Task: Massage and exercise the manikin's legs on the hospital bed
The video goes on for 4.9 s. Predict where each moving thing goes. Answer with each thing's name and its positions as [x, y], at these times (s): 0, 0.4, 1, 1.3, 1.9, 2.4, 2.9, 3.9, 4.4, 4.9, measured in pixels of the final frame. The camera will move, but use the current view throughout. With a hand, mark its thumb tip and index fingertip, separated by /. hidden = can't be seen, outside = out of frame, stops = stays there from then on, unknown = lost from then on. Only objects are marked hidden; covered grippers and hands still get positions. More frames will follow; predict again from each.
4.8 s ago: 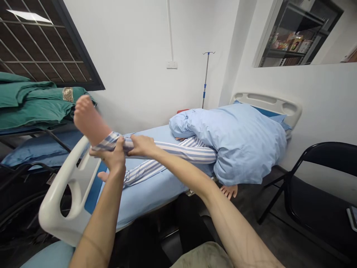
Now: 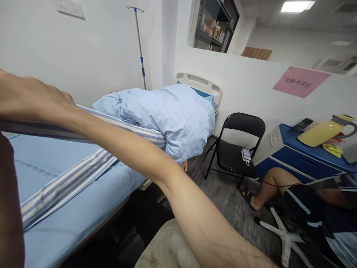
manikin's left leg in striped pajamas: hidden hidden [84, 201] [87, 205] [91, 202] [112, 186] stops

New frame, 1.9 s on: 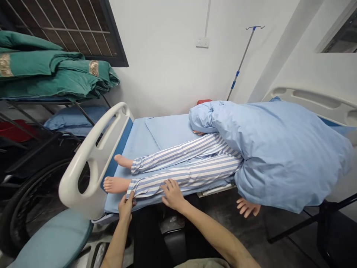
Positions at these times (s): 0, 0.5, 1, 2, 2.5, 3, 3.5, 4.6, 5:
manikin's left leg in striped pajamas: [174, 179] [188, 178] stops
left hand: [134, 191]/[132, 195] [152, 223]/[147, 217] outside outside outside outside outside outside outside
right hand: [163, 197]/[162, 187] [195, 223]/[201, 209] [199, 221]/[204, 209] [195, 224]/[202, 208] stops

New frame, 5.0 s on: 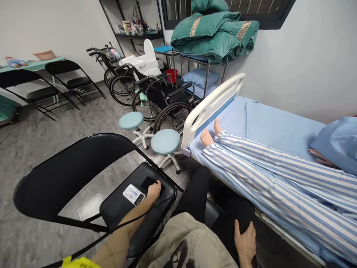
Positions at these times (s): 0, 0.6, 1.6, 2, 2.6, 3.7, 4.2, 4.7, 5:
left hand: [157, 192]/[158, 181] [157, 193]/[158, 182] [157, 191]/[158, 182] [157, 191]/[158, 182] [157, 190]/[158, 182] [164, 185]/[159, 181] unknown

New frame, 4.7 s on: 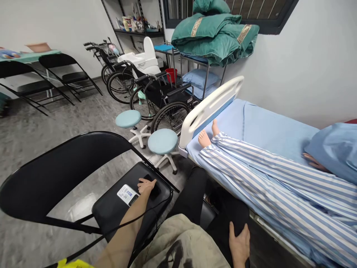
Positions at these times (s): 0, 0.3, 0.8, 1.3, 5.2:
left hand: [155, 178]/[139, 179] [155, 181]/[139, 183] [155, 183]/[142, 186] [153, 188]/[140, 187] unknown

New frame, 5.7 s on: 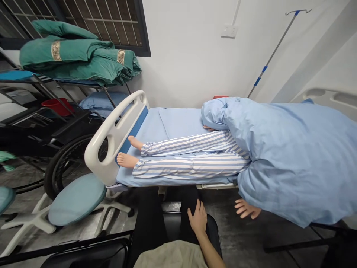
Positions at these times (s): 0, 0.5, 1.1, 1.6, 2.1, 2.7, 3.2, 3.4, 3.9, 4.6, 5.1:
right hand: [191, 208]/[199, 201] [192, 210]/[198, 201] [191, 208]/[198, 200] [191, 208]/[198, 200] [191, 208]/[197, 200] [192, 209]/[195, 200] [157, 168]/[157, 171] [155, 151]/[155, 158] [158, 133]/[159, 139] [171, 130]/[170, 136] [180, 128]/[180, 134]

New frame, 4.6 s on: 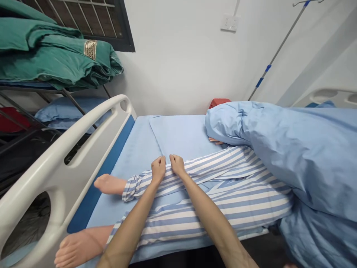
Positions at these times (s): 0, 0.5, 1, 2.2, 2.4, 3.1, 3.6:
left hand: [163, 157]/[163, 166] [177, 153]/[177, 161] [198, 150]/[198, 157] [224, 149]/[224, 153] [224, 149]/[224, 153] [225, 150]/[222, 150] [224, 151]/[222, 151]
right hand: [171, 153]/[171, 162] [185, 149]/[185, 158] [202, 145]/[201, 151] [233, 137]/[229, 143] [233, 140]/[230, 144] stops

